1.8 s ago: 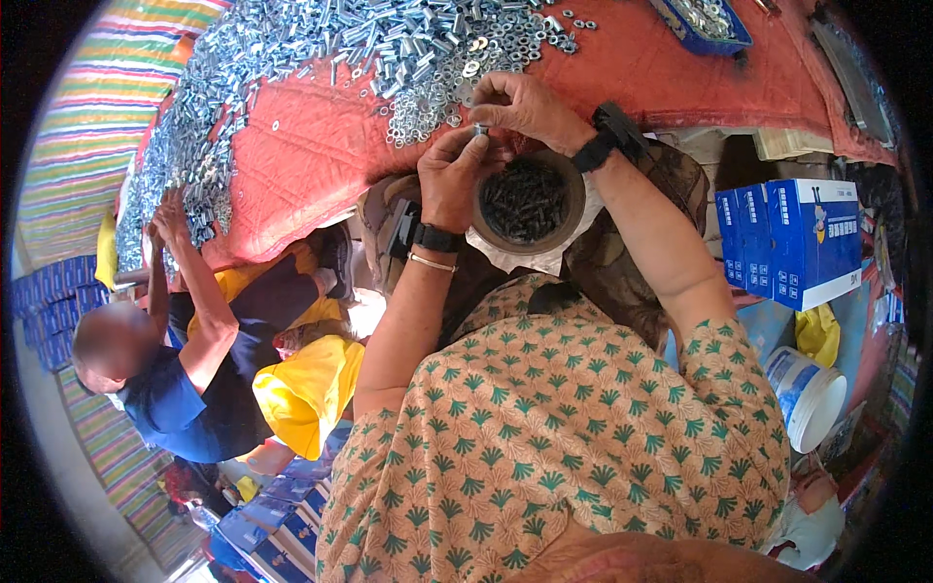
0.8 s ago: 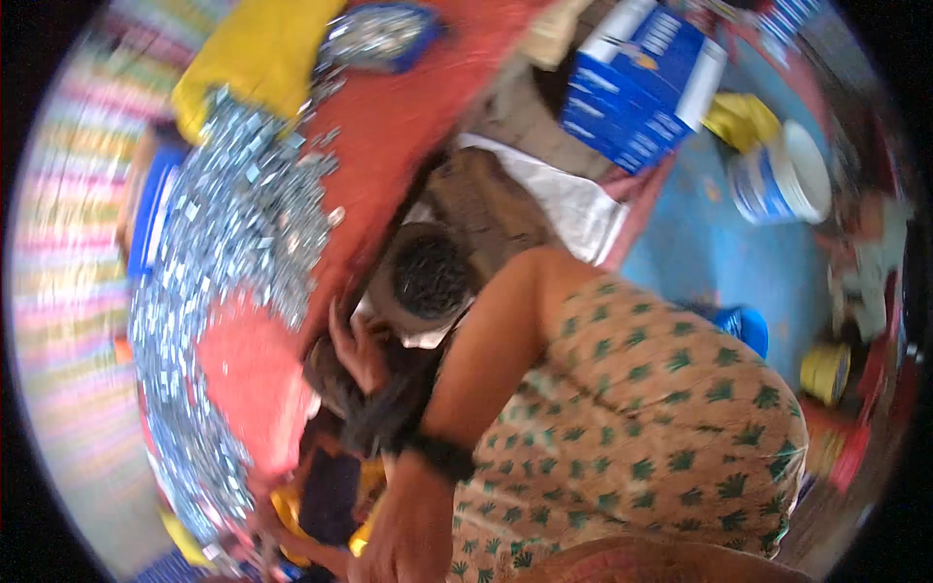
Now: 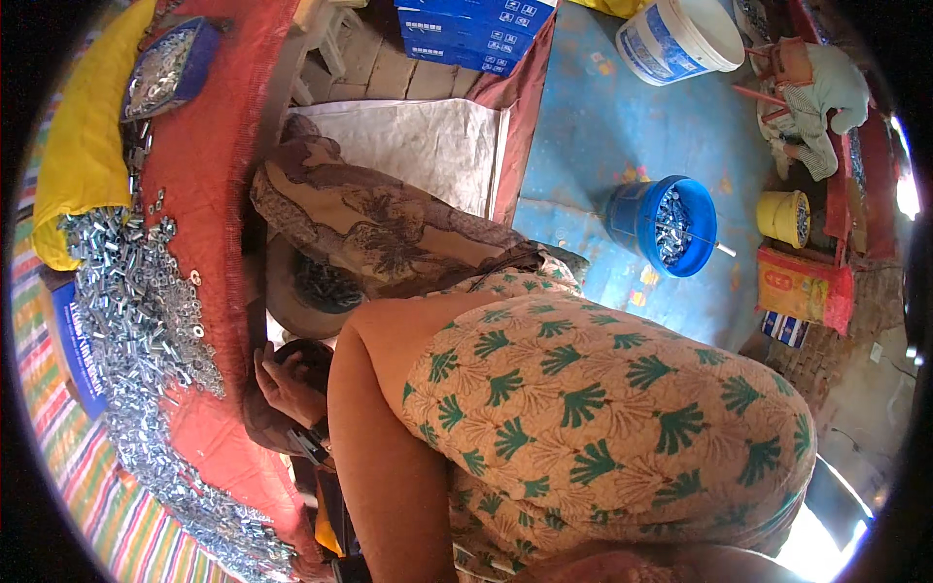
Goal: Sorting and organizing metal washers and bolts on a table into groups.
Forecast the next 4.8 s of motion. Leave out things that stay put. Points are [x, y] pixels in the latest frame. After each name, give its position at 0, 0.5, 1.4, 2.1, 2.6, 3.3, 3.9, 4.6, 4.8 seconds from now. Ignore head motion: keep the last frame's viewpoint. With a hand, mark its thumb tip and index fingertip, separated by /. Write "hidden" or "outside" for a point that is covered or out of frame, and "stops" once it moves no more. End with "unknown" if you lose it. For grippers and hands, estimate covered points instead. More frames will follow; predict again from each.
handful of silver bolts: hidden hidden hidden hidden hidden [209, 419] [201, 430] [210, 398] [220, 411]
left hand: [265, 357]/[257, 344] [264, 359]/[259, 346] [243, 386]/[230, 377] [172, 371]/[168, 372] [164, 351]/[157, 361] [208, 406]/[205, 408] [203, 425]/[202, 420] [210, 398]/[203, 396] [221, 407]/[221, 410]
right hand: outside outside [275, 544]/[254, 545] [168, 297]/[155, 291] [167, 309]/[154, 307] [178, 315]/[166, 314] [183, 320]/[174, 319] [188, 322]/[180, 320] [192, 321]/[179, 319]

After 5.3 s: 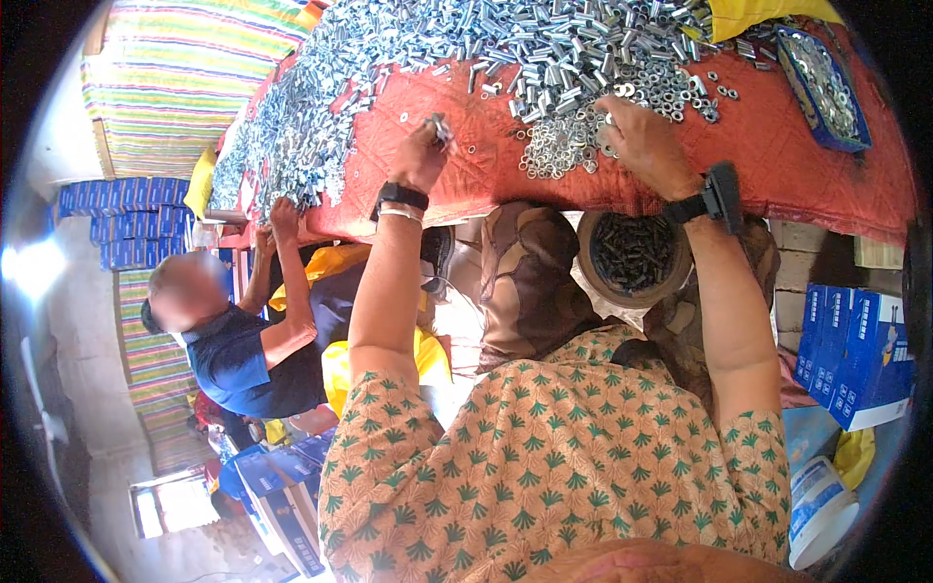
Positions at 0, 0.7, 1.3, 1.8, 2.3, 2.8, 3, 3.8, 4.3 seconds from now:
handful of silver bolts: [439, 128] [440, 89] [510, 85] [468, 86] [495, 94] [507, 64] [462, 66] [446, 65] [435, 65]
left hand: [441, 120]/[448, 118] [446, 92]/[448, 84] [511, 88]/[518, 72] [470, 68]/[477, 67] [493, 66]/[498, 65] [518, 72]/[520, 59] [484, 66]/[482, 58] [491, 72]/[498, 62] [432, 39]/[441, 41]
right hand: [610, 128]/[607, 109] [600, 131]/[595, 111] [611, 132]/[607, 119] [612, 134]/[609, 117] [620, 129]/[615, 112] [614, 133]/[613, 115] [603, 134]/[603, 116] [608, 139]/[610, 133] [615, 140]/[614, 132]

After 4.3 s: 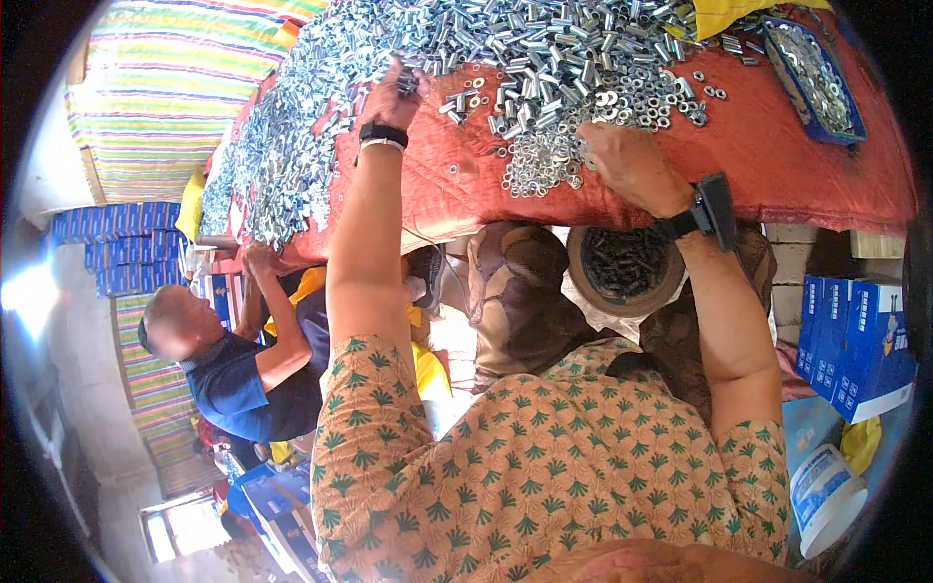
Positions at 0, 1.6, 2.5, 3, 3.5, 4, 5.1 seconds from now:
handful of silver bolts: [407, 83] [523, 152] [538, 150] [549, 145] [505, 140] [508, 142] [525, 141]
silver sleeved anchor bolt: hidden hidden [581, 123] [597, 128] [542, 108] [548, 112] [565, 113]
left hand: [402, 55]/[412, 57] [560, 147]/[561, 145] [574, 152]/[577, 150] [583, 146]/[587, 146] [534, 127]/[538, 134] [539, 128]/[542, 134] [555, 130]/[560, 134]
right hand: [596, 151]/[595, 142] [587, 106]/[579, 94] [595, 110]/[585, 102] [591, 139]/[585, 136] [595, 160]/[596, 141] [596, 153]/[597, 139] [615, 154]/[614, 142]

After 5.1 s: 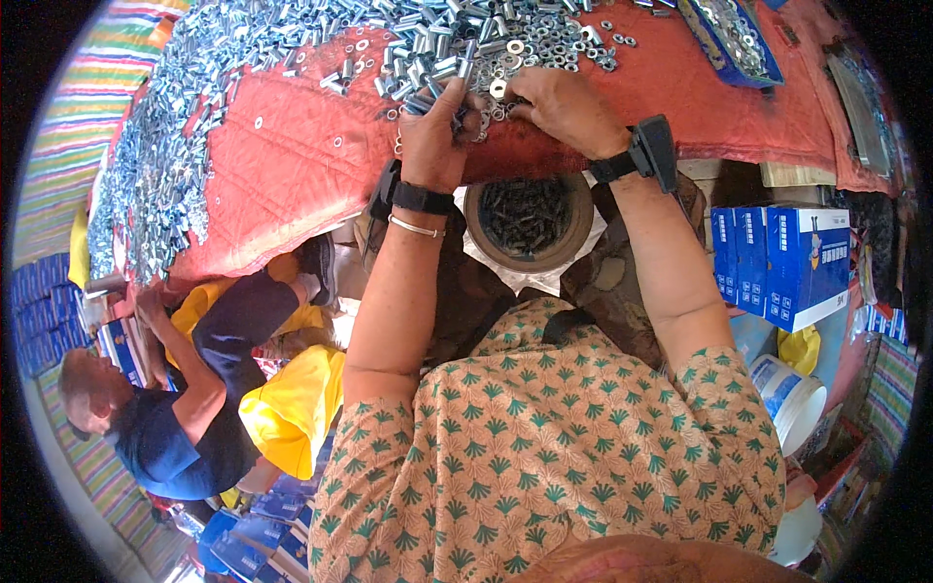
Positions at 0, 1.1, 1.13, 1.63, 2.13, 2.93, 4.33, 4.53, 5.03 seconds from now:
handful of silver bolts: [421, 98] [450, 102] [448, 103] [455, 105] [452, 105] [452, 108] [427, 124] [417, 114] [426, 116]
silver sleeved anchor bolt: [466, 64] [493, 75] [494, 76] [503, 80] [503, 82] [502, 92] [444, 66] hidden hidden
left hand: [456, 83]/[461, 87] [482, 93]/[483, 95] [483, 93]/[483, 96] [493, 98]/[496, 100] [492, 102]/[492, 101] [490, 107]/[490, 107] [463, 125]/[471, 125] [443, 109]/[453, 106] [455, 112]/[463, 107]
right hand: [518, 106]/[516, 94] [572, 49]/[573, 42] [574, 49]/[575, 43] [572, 42]/[570, 36] [519, 72]/[504, 55] [513, 75]/[505, 72] [468, 75]/[458, 61] [455, 94]/[433, 72] [488, 83]/[479, 68]

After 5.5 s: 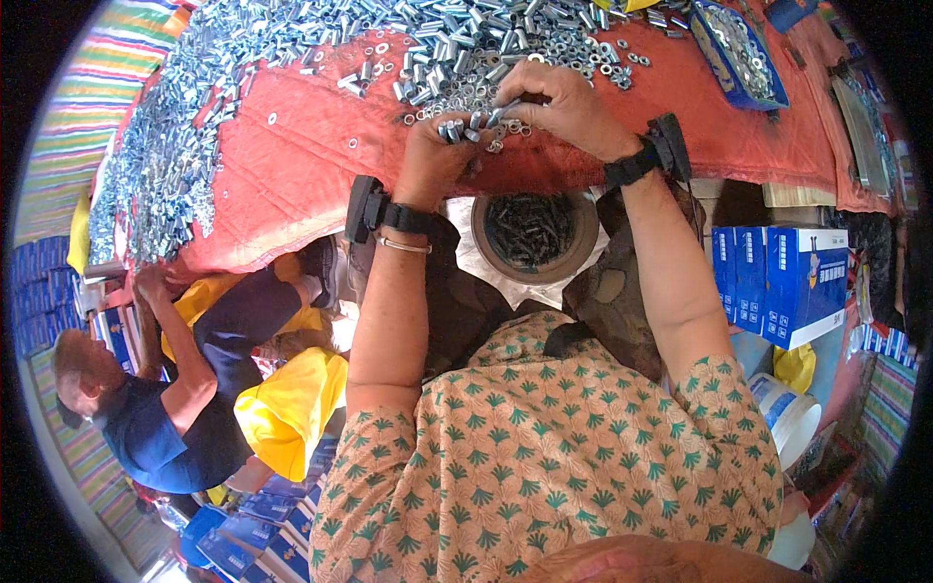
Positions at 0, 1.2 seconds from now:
handful of silver bolts: [456, 131] [431, 104]
silver sleeved anchor bolt: [494, 117] [486, 85]
left hand: [489, 136]/[492, 128] [461, 97]/[466, 92]
right hand: [512, 112]/[507, 99] [533, 65]/[535, 63]

